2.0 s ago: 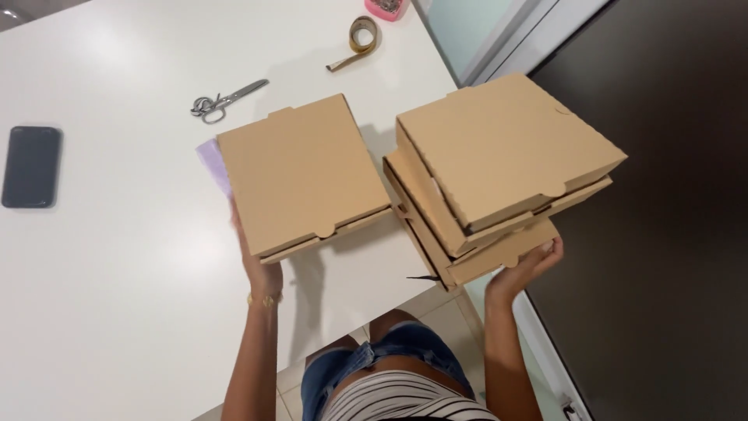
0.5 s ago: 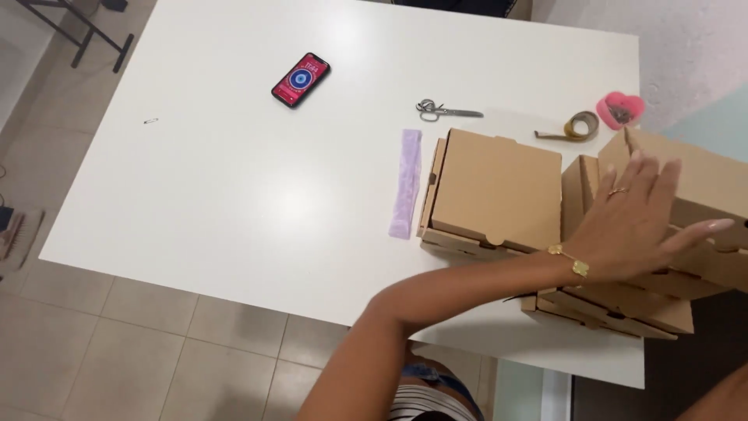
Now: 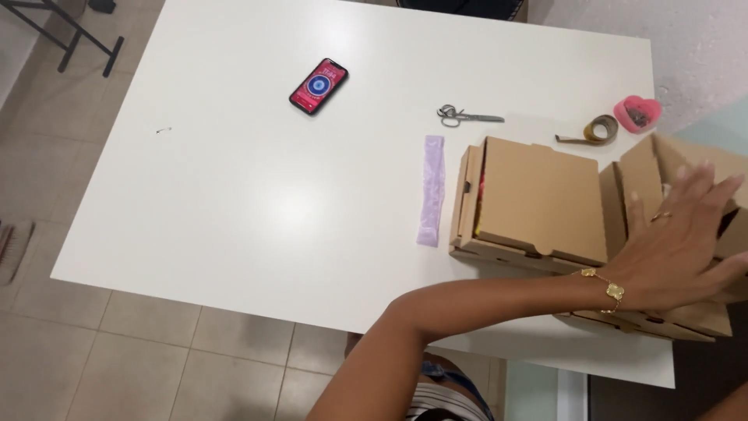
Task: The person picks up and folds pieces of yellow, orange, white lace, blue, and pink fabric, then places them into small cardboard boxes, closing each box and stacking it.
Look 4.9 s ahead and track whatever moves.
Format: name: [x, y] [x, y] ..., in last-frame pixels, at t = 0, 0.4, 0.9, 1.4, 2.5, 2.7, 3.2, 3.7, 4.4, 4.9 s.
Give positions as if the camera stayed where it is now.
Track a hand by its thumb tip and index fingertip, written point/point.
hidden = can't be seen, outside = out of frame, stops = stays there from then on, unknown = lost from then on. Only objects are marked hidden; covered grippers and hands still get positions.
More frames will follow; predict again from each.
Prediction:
small cardboard box with white fabrics: [699, 193] [693, 174] [392, 213] [362, 244] [363, 188] stops
white fabric piece: hidden hidden hidden hidden [346, 160] [346, 160] [346, 160] [346, 160] [363, 203] [349, 162]
left hand: outside/[739, 179] outside [338, 270]/[297, 220] [299, 288]/[290, 241] [370, 218]/[379, 198] [366, 209]/[372, 204] [363, 215]/[370, 208] [364, 256]/[376, 243] [374, 217]/[373, 194] [366, 163]/[366, 163]

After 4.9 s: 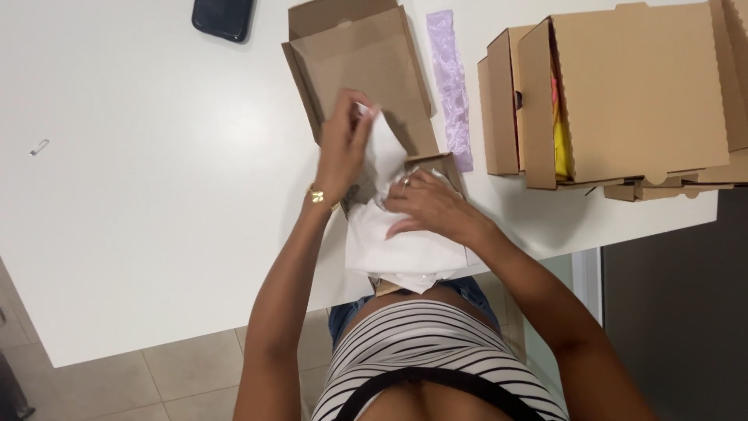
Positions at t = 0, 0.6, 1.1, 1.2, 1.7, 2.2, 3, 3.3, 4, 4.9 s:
bunch of white fabric scraps: [403, 243] [401, 231] [391, 270] [391, 270] [391, 270] [408, 244] [414, 228] [410, 218] [403, 217] [406, 231]
white fabric piece: [383, 150] [486, 327] [433, 246] [443, 262] [444, 342] [449, 299] hidden hidden hidden hidden
white lace fabric: hidden [372, 177] [372, 177] [372, 177] [372, 177] [372, 177] [372, 177] [372, 177] [372, 177] [390, 175]
left hand: [376, 111]/[373, 108] [485, 312]/[490, 300] [339, 192]/[318, 177] [354, 204]/[344, 177] [420, 248]/[432, 234] [434, 267]/[444, 247] [412, 239]/[407, 202] [400, 230]/[395, 191] [404, 264]/[402, 202] [370, 185]/[376, 170]
right hand: [388, 236]/[387, 206] [429, 292]/[414, 256] [490, 239]/[483, 244] [476, 256]/[463, 243] [463, 255]/[483, 195] [438, 270]/[445, 244] [414, 225]/[424, 187] [409, 262]/[409, 194] [423, 263]/[412, 209] [407, 272]/[392, 239]

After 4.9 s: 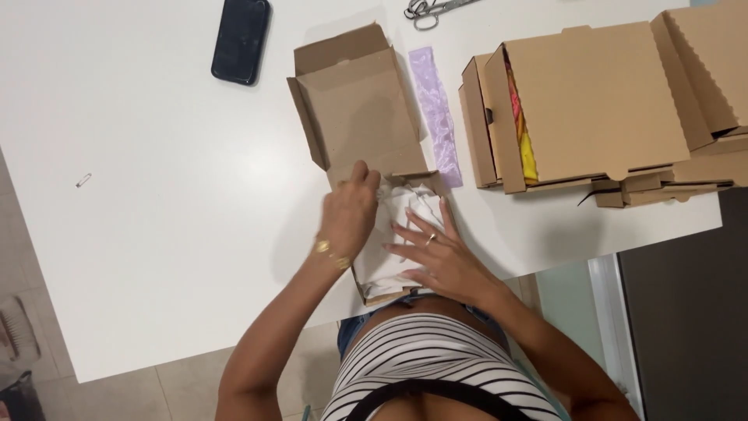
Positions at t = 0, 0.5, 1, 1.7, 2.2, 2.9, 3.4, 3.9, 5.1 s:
bunch of white fabric scraps: [400, 240] [389, 251] stops
white lace fabric: [383, 189] [338, 229] outside outside outside [135, 299] [130, 294] [165, 264] [191, 240]
left hand: [366, 200]/[371, 185] [335, 181]/[338, 186] unknown
right hand: [398, 275]/[385, 245] [353, 233]/[352, 165] [365, 201]/[358, 202] [38, 401]/[30, 300] [214, 257]/[147, 234] [285, 226]/[283, 213] [238, 232]/[231, 205] [207, 240]/[209, 230] [252, 245]/[255, 226]

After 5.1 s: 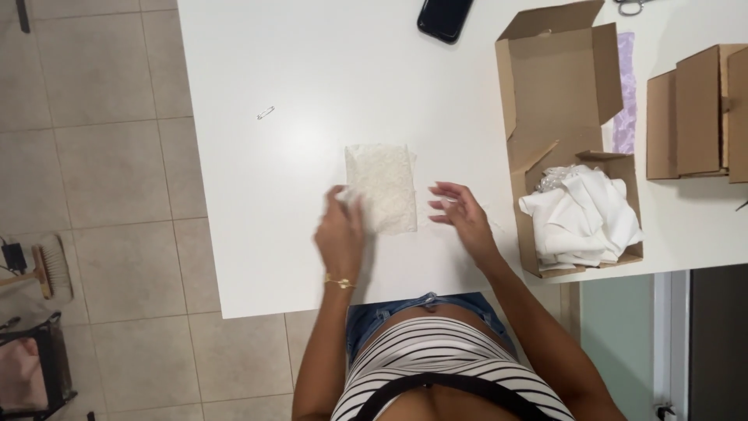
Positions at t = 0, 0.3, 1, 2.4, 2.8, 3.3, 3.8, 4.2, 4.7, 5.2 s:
small cardboard box with white fabrics: [567, 140] [567, 140] [567, 140] [567, 140] [552, 138] [615, 221] [587, 230] [580, 219] [559, 213] outside
white lace fabric: [381, 187] [384, 187] [708, 215] [565, 232] [565, 232] hidden hidden hidden hidden hidden
left hand: [363, 200]/[345, 188] [376, 196]/[361, 194] [650, 240]/[645, 164] [559, 198]/[551, 178] [512, 101]/[504, 78] [602, 221]/[586, 175] [586, 291]/[575, 241] [584, 279]/[560, 238] [556, 263]/[522, 234] outside
right hand: [442, 200]/[437, 183] [451, 220]/[457, 203] [722, 231]/[712, 215] [635, 178]/[640, 152] [616, 105]/[627, 106] [660, 206]/[656, 176] [646, 285]/[642, 251] [630, 271]/[636, 244] [627, 251]/[625, 222] outside

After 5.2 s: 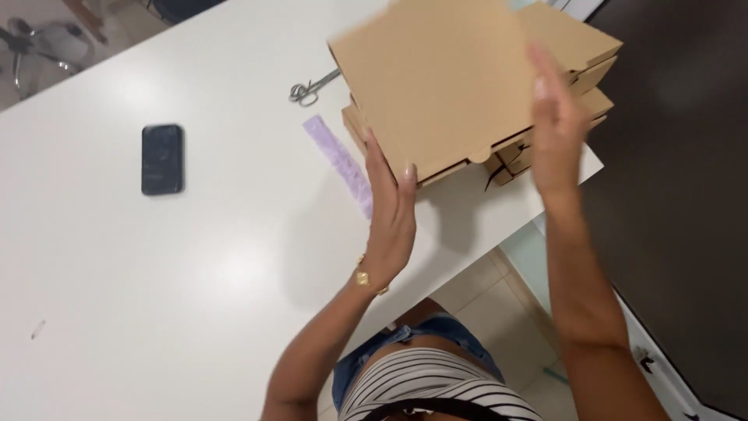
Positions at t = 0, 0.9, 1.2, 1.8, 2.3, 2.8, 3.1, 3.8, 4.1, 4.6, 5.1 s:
small cardboard box with white fabrics: [438, 84] [417, 115] stops
small cardboard box with blue fabrics: [575, 44] [468, 92] [484, 80] [281, 301] [337, 286] [312, 239] [307, 235] [302, 236] [301, 235] [293, 239] [293, 239]
bunch of blue fabric scraps: hidden hidden hidden hidden hidden [298, 305] [298, 305] [314, 304] [317, 304] [319, 306] [320, 296]
left hand: [408, 175]/[366, 135] [557, 86]/[498, 78] [595, 79]/[544, 54] [306, 399]/[306, 398] [256, 385]/[242, 326] [191, 235]/[186, 214] [193, 225]/[195, 211] [188, 225]/[196, 210] [192, 228]/[198, 218] [223, 235]/[179, 224] [346, 325]/[320, 267]
right hand: [536, 92]/[525, 55] [608, 32]/[582, 36] [654, 26]/[629, 21] [410, 276]/[389, 235] [373, 281]/[351, 249] [298, 209]/[299, 173] [286, 266]/[268, 266] [330, 285]/[301, 272] [322, 292]/[296, 267] [320, 277]/[304, 272] [316, 273]/[300, 255]

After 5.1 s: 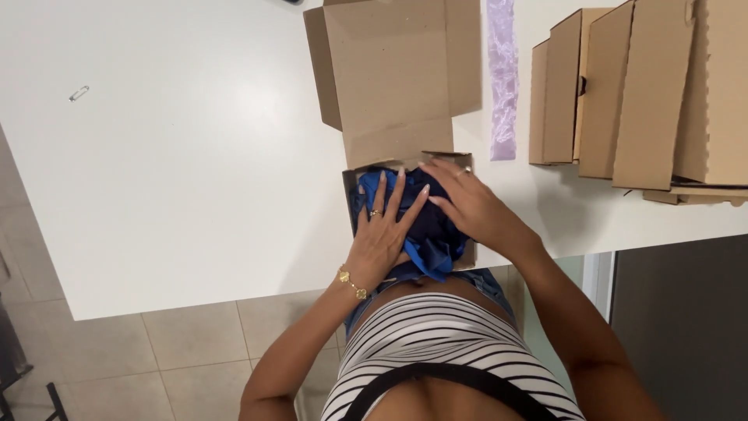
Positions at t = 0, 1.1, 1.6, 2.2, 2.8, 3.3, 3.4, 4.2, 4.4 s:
small cardboard box with blue fabrics: [403, 138] [403, 138] [383, 135] [199, 182] stops
bunch of blue fabric scraps: [415, 222] [144, 206] [133, 186] outside stops
long navy fabric strip: hidden hidden [148, 133] [28, 132] outside outside outside [2, 239] [17, 237]
left hand: [414, 255]/[428, 190] [138, 214]/[142, 141] [165, 187]/[126, 141] outside/[33, 101] outside outside outside [65, 268]/[100, 215] [84, 245]/[40, 272]
right hand: [432, 201]/[420, 170] [187, 205]/[144, 146] [329, 216]/[322, 184] [129, 180]/[112, 68] [122, 200]/[119, 172] [66, 126]/[35, 98] [39, 142]/[28, 119] outside outside

